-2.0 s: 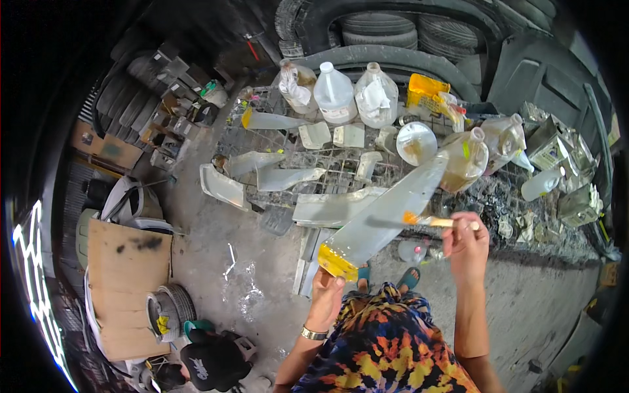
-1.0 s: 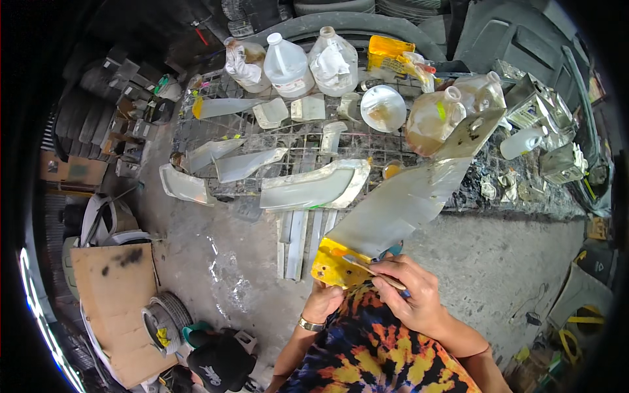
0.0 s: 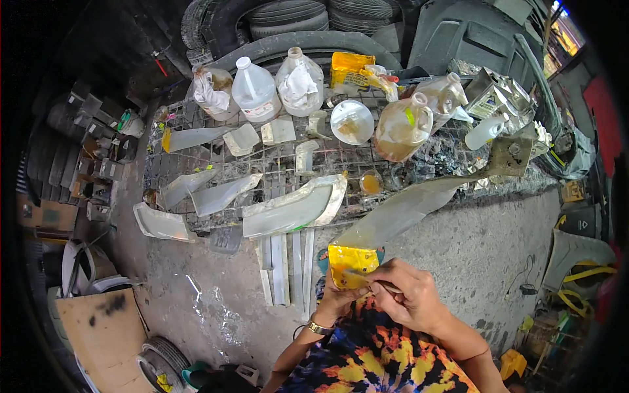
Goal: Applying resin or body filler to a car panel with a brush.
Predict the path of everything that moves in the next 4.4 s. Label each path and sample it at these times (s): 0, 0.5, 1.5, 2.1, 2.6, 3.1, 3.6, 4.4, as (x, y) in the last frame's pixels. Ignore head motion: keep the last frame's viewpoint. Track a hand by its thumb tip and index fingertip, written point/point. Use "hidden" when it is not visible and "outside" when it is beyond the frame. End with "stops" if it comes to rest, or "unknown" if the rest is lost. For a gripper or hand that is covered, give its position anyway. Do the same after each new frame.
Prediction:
grey curved panel with yellow end: (411, 206) (413, 211) (415, 209) (427, 218) (428, 218) (424, 220) (434, 219) (409, 219)
small brush with orange bristles: (371, 280) (388, 270) (390, 273) (375, 265) (378, 273) (383, 286) (377, 278) (394, 262)
right hand: (374, 289)/(371, 276) (388, 281)/(385, 271) (386, 282)/(383, 269) (397, 290)/(388, 278) (397, 296)/(386, 285) (398, 303)/(386, 291) (366, 284)/(367, 274) (395, 263)/(395, 256)

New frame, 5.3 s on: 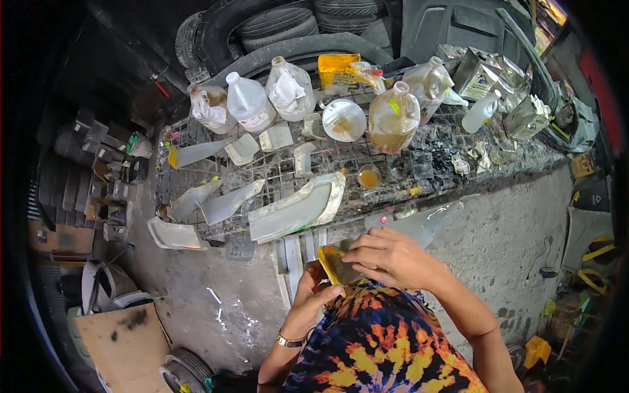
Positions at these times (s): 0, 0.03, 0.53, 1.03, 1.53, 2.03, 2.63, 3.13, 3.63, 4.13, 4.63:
grey curved panel with yellow end: (411, 229) (411, 229) (412, 239) (403, 245) (408, 245) (345, 249) (347, 240) (368, 247) (392, 257) (393, 262) (391, 256)
small brush with orange bristles: (356, 261) (356, 262) (348, 256) (338, 251) (346, 249) (425, 173) (377, 181) (414, 148) (393, 217) (389, 216) (404, 227)
left hand: (340, 286)/(329, 261) (341, 286)/(329, 261) (333, 284)/(322, 258) (319, 271)/(314, 251) (319, 266)/(317, 245) (299, 268)/(286, 237) (292, 242)/(284, 219) (313, 207)/(315, 201) (347, 198)/(341, 194) (355, 199)/(350, 193) (356, 197)/(348, 190)
right hand: (361, 268)/(352, 257) (360, 268)/(352, 257) (356, 267)/(352, 258) (344, 262)/(339, 252) (355, 263)/(349, 252) (433, 180)/(427, 175) (376, 187)/(373, 182) (433, 144)/(425, 145) (403, 230)/(402, 221) (390, 229)/(391, 218) (409, 242)/(410, 234)

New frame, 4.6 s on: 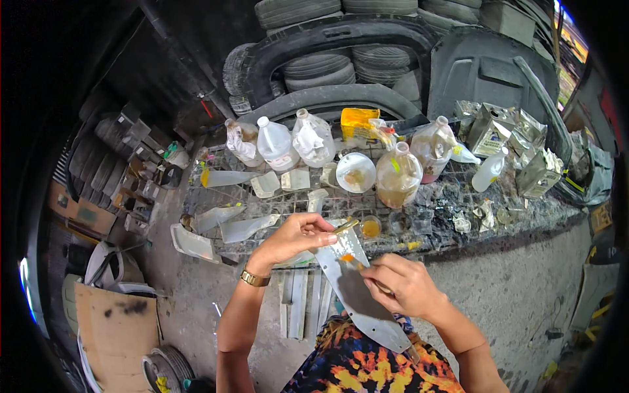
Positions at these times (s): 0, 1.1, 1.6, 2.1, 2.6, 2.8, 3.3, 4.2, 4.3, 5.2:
grey curved panel with yellow end: (357, 295) (360, 290) (359, 288) (358, 288) (358, 289) (362, 290) (338, 281) (333, 277) (333, 278) (351, 281)
small brush with orange bristles: (366, 271) (363, 250) (376, 243) (387, 227) (388, 266) (373, 250) (393, 224) (407, 210) (405, 216) (385, 292)
left hand: (333, 240)/(333, 234) (337, 233)/(335, 227) (331, 233)/(332, 224) (332, 236)/(332, 226) (334, 236)/(333, 225) (339, 236)/(338, 225) (307, 241)/(307, 231) (308, 235)/(309, 228) (308, 233)/(310, 225) (330, 228)/(327, 218)
right hand: (369, 284)/(369, 278) (366, 261)/(367, 253) (386, 256)/(381, 249) (393, 236)/(390, 230) (391, 276)/(391, 271) (377, 261)/(377, 254) (397, 232)/(395, 227) (418, 210)/(413, 212) (421, 215)/(416, 216) (388, 299)/(390, 295)

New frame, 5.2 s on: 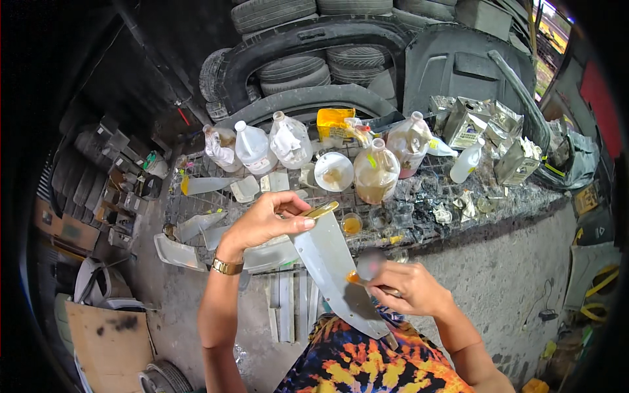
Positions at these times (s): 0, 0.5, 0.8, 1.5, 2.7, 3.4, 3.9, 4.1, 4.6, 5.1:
grey curved panel with yellow end: (336, 275) (337, 274) (345, 274) (345, 271) (352, 275) (340, 279) (296, 290) (292, 290) (304, 278) (323, 266)
small brush with orange bristles: (371, 284) (374, 280) (361, 233) (359, 276) (387, 298) (406, 279) (360, 228) (358, 229) (376, 216) (370, 275)
left hand: (312, 224)/(308, 215) (317, 222)/(314, 210) (327, 218)/(322, 208) (333, 214)/(330, 203) (338, 216)/(332, 207) (320, 223)/(316, 215) (256, 261)/(254, 244) (253, 263)/(252, 248) (272, 237)/(272, 225) (299, 211)/(293, 209)
right hand: (375, 290)/(376, 287) (378, 291)/(382, 286) (363, 255)/(367, 242) (362, 290)/(367, 282) (392, 304)/(393, 296) (411, 289)/(410, 283) (361, 235)/(361, 231) (359, 234)/(359, 231) (386, 215)/(382, 216) (383, 284)/(381, 276)

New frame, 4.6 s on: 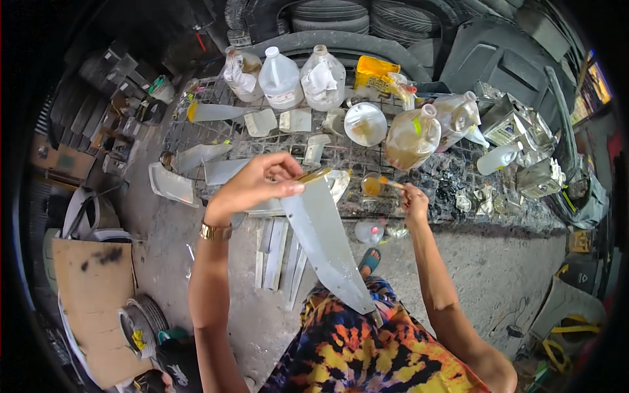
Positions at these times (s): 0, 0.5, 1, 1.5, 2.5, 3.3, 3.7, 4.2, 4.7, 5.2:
grey curved panel with yellow end: (327, 246) (357, 238) (368, 234) (370, 236) (373, 234) (374, 229) (374, 226) (381, 228) (376, 234) (380, 239)
small brush with orange bristles: (397, 185) (402, 256) (400, 255) (409, 271) (416, 303) (440, 296) (431, 295) (444, 288) (414, 229) (420, 289)
left hand: (300, 191)/(298, 175) (345, 167)/(333, 162) (357, 165)/(349, 154) (364, 163)/(351, 154) (370, 157)/(357, 151) (374, 151)/(361, 146) (374, 149)/(360, 143) (380, 151)/(368, 145) (381, 161)/(369, 153) (390, 162)/(373, 158)
right hand: (408, 186)/(403, 186) (413, 268)/(414, 260) (405, 270)/(410, 264) (416, 291)/(418, 283) (423, 319)/(420, 312) (448, 299)/(444, 295) (436, 298)/(433, 293) (445, 289)/(444, 281) (412, 232)/(412, 227) (422, 295)/(424, 291)

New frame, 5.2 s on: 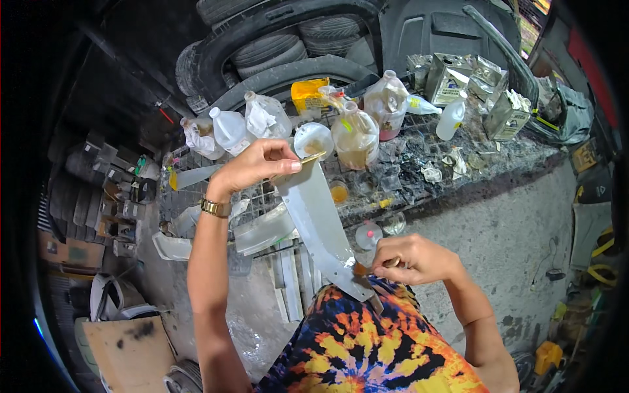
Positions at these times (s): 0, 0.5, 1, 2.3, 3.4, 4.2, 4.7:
grey curved panel with yellow end: (320, 232) (322, 238) (321, 240) (320, 233) (324, 236) (329, 236) (264, 203)
small brush with orange bristles: (376, 267) (345, 252) (349, 217) (352, 236) (335, 194) (343, 223) (468, 198)
left hand: (299, 166)/(291, 168) (305, 171)/(297, 174) (302, 174)/(295, 174) (297, 170)/(293, 170) (304, 174)/(297, 170) (307, 175)/(300, 169) (196, 169)/(197, 161)
right hand: (380, 272)/(382, 268) (342, 257)/(343, 250) (352, 227)/(351, 219) (355, 246)/(354, 236) (338, 210)/(339, 198) (350, 234)/(351, 226) (488, 188)/(481, 192)

